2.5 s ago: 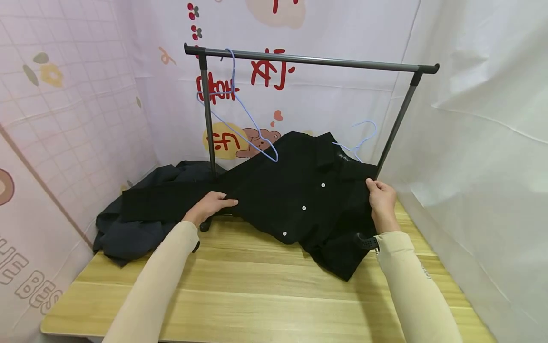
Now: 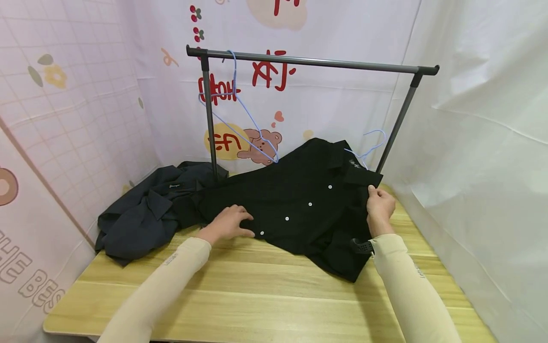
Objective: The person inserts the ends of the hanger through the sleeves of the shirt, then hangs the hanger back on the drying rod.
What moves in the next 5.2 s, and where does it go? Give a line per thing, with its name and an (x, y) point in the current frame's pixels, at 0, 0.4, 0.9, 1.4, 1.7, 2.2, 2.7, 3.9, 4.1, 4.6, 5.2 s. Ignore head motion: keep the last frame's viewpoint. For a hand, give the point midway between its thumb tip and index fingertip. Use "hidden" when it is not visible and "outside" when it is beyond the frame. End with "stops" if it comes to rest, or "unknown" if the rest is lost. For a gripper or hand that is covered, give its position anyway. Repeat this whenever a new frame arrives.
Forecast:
light blue wire hanger: (360, 158) (360, 158) (361, 159) (358, 160) (359, 160) (359, 159) (362, 159) (373, 161) (376, 161) (377, 160) (372, 155)
left hand: (252, 227) (253, 227) (234, 196) (286, 218) (315, 245) (317, 240) (301, 226) (248, 234) (236, 233) (231, 216) (252, 215)

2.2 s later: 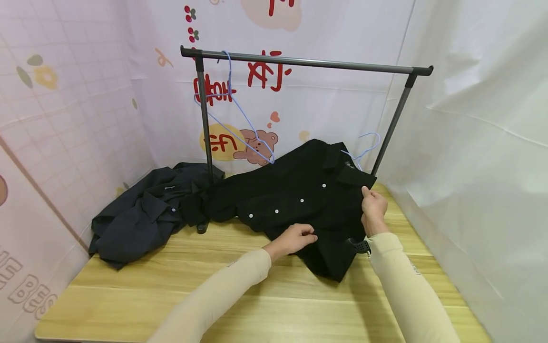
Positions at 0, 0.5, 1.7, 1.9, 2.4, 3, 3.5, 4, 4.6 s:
light blue wire hanger: (355, 159) (358, 159) (369, 161) (372, 161) (373, 160) (368, 155) stops
left hand: (313, 241) (297, 227) (244, 235) (232, 235) (227, 217) (249, 216) (261, 209) (247, 177) (252, 214)

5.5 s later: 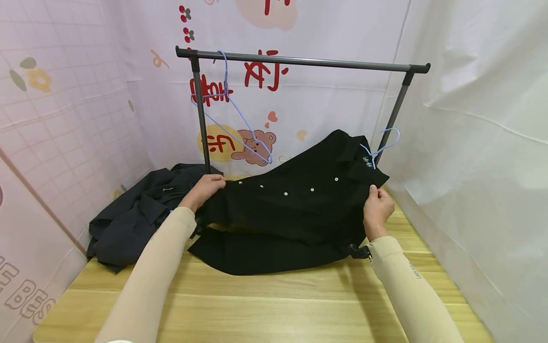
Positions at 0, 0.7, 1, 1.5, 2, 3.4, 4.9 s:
black button-up shirt: (300, 206) (298, 210) (298, 210) (298, 208) (326, 197) (353, 197) (358, 193)
light blue wire hanger: (373, 156) (368, 156) (366, 154) (362, 145) (379, 111) (393, 104) (393, 104)
left hand: (225, 191) (216, 206) (207, 183) (206, 152) (205, 152) (205, 153) (160, 182)
right hand: (374, 191) (371, 192) (371, 191) (375, 179) (406, 141) (415, 125) (271, 191)

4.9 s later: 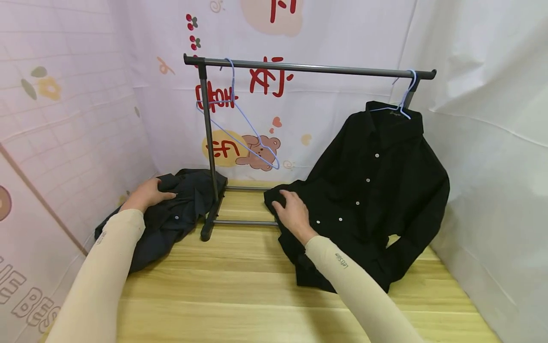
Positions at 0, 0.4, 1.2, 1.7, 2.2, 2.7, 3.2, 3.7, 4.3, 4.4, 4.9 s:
dark gray button-up shirt: (167, 212) (167, 212) (163, 215) (164, 217) (176, 227) (190, 230) (207, 226) (221, 223) (250, 240) (253, 238) (281, 206)
left hand: (166, 188) (148, 206) (155, 211) (165, 210) (198, 214) (209, 210) (223, 210) (228, 201) (235, 245) (235, 238) (230, 182)
right hand: (277, 196) (235, 223) (231, 227) (233, 224) (239, 213) (242, 210) (255, 202) (276, 198) (314, 184) (318, 181) (352, 155)

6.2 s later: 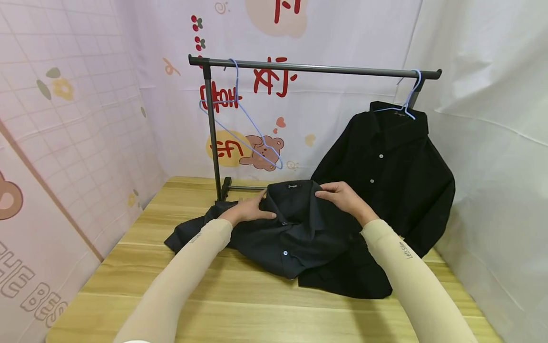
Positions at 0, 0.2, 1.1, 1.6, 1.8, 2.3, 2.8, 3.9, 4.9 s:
light blue wire hanger: (241, 123) (241, 123) (241, 123) (241, 123) (241, 123) (241, 123) (241, 122) (240, 122) (284, 117)
left hand: (271, 201) (271, 192) (259, 196) (262, 196) (262, 197) (263, 198) (264, 198) (266, 200) (261, 196)
right hand: (316, 196) (318, 188) (307, 203) (306, 185) (303, 173) (285, 143) (265, 142) (266, 138) (317, 139)

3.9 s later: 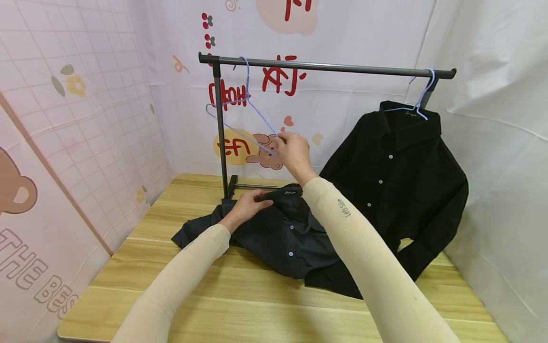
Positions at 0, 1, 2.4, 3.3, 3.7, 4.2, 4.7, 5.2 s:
dark gray button-up shirt: (277, 235) (282, 234) (284, 230) (283, 234) (284, 235) (282, 233) (284, 230) (287, 225)
light blue wire hanger: (249, 120) (294, 116) (338, 187) (289, 204) (290, 202) (291, 200) (305, 203) (318, 200)
left hand: (273, 199) (268, 195) (263, 184) (285, 190) (286, 189) (288, 184) (267, 199) (228, 213)
right hand: (275, 136) (327, 138) (385, 198) (331, 208) (313, 189) (287, 196) (307, 198) (323, 192)

